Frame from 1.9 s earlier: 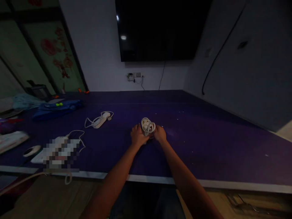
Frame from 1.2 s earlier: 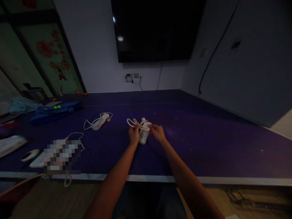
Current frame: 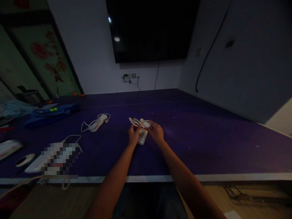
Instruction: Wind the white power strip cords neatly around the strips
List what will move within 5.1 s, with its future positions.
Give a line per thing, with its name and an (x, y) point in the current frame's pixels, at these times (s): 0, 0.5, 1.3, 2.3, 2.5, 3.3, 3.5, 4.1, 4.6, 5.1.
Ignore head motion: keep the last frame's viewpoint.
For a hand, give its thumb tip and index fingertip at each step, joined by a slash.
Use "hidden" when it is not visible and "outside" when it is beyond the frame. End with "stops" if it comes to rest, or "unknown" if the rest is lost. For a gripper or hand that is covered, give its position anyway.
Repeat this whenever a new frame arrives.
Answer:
left hand: (140, 125)/(139, 125) (138, 125)/(140, 126) (141, 125)/(141, 125) (135, 123)/(137, 125) (140, 124)/(138, 122) (146, 129)/(136, 120) (147, 131)/(141, 120) (147, 132)/(143, 121) (145, 132)/(143, 127) (142, 129)/(143, 125)
right hand: (146, 127)/(147, 121) (156, 121)/(153, 129) (157, 121)/(159, 120) (149, 124)/(148, 124) (148, 125)/(146, 125) (156, 122)/(154, 118) (151, 122)/(150, 122) (145, 128)/(143, 126) (145, 127)/(145, 125) (149, 124)/(147, 123)

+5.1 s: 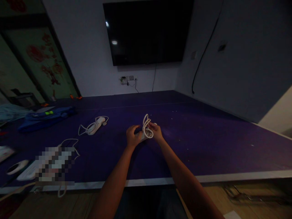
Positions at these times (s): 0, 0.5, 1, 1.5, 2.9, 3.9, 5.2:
white power strip with cord: (143, 136) (141, 135) (140, 136) (137, 137) (133, 126) (120, 123) (131, 123)
left hand: (141, 131)/(141, 127) (140, 131)/(138, 134) (134, 128)/(132, 131) (123, 128)/(123, 132) (137, 129)/(130, 123) (122, 126)/(119, 123) (136, 127)/(126, 121)
right hand: (147, 126)/(145, 125) (146, 129)/(141, 128) (150, 132)/(143, 131) (150, 132)/(147, 132) (160, 122)/(158, 120) (150, 127)/(147, 122) (166, 121)/(169, 117)

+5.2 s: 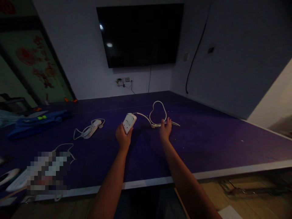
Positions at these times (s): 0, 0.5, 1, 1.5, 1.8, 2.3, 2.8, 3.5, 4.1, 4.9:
white power strip with cord: (128, 125) (138, 132) (137, 131) (125, 127) (123, 128) (142, 134) (130, 126) (134, 132) (140, 138) (141, 133)
left hand: (133, 129)/(123, 123) (134, 127)/(142, 131) (136, 127)/(140, 131) (129, 128)/(121, 123) (128, 129)/(120, 124) (143, 139)/(143, 130) (136, 129)/(127, 123) (136, 137)/(136, 128) (147, 147)/(142, 134) (144, 136)/(140, 132)
right hand: (162, 121)/(165, 117) (152, 124)/(149, 119) (143, 130)/(140, 127) (141, 135)/(141, 136) (140, 134)/(138, 134) (150, 123)/(150, 122) (144, 129)/(142, 130) (144, 132)/(147, 127) (149, 132)/(149, 130) unknown

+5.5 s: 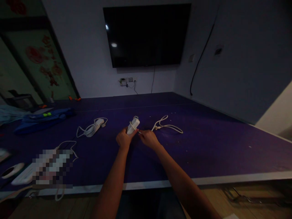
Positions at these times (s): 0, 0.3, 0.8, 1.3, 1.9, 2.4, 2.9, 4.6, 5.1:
white power strip with cord: (131, 128) (135, 129) (139, 134) (138, 136) (129, 129) (130, 127) (136, 133) (147, 144) (145, 140)
left hand: (136, 130)/(128, 128) (138, 131)/(132, 127) (133, 126)/(137, 127) (133, 126)/(138, 131) (130, 124)/(128, 127) (136, 127)/(128, 130) (143, 139)/(134, 133) (153, 155)/(147, 141) (153, 149)/(143, 134)
right hand: (139, 135)/(138, 133) (139, 131)/(140, 135) (143, 128)/(143, 132) (140, 130)/(140, 132) (140, 132)/(140, 133) (140, 132)/(140, 132) (139, 135)/(140, 136) (148, 133)/(148, 134) unknown

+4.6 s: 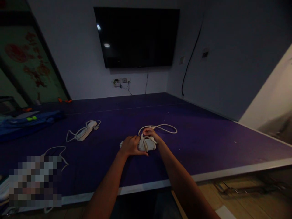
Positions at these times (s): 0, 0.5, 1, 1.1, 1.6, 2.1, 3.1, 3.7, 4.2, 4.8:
white power strip with cord: (141, 145) (139, 141) (132, 132) (129, 132) (124, 130) (128, 130) (119, 132) (128, 132) (137, 139) (142, 144)
left hand: (148, 156)/(141, 142) (147, 150)/(137, 135) (138, 135)/(129, 131) (133, 131)/(126, 130) (129, 129)/(120, 131) (126, 130)/(124, 130) (117, 127)/(114, 126) (129, 131)/(126, 126) (142, 145)/(138, 134) (147, 154)/(143, 133)

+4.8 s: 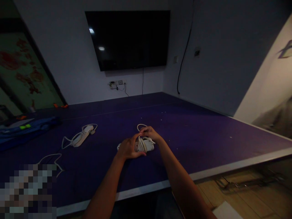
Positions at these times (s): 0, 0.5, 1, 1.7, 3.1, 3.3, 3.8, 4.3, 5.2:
white power strip with cord: (139, 146) (138, 142) (123, 134) (120, 133) (117, 133) (121, 132) (127, 134) (128, 136) (140, 146)
left hand: (145, 156)/(140, 134) (145, 152)/(135, 136) (127, 133)/(117, 132) (124, 132)/(114, 132) (121, 130)/(112, 133) (126, 131)/(116, 132) (132, 139)/(122, 131) (133, 140)/(125, 132) (144, 157)/(140, 141)
right hand: (139, 136)/(140, 135) (137, 135)/(137, 137) (133, 141)/(134, 140) (157, 131)/(154, 126) (132, 135)/(131, 135) (133, 135)/(131, 133) (135, 132)/(134, 131) (133, 136)/(132, 133) (141, 135)/(143, 132)

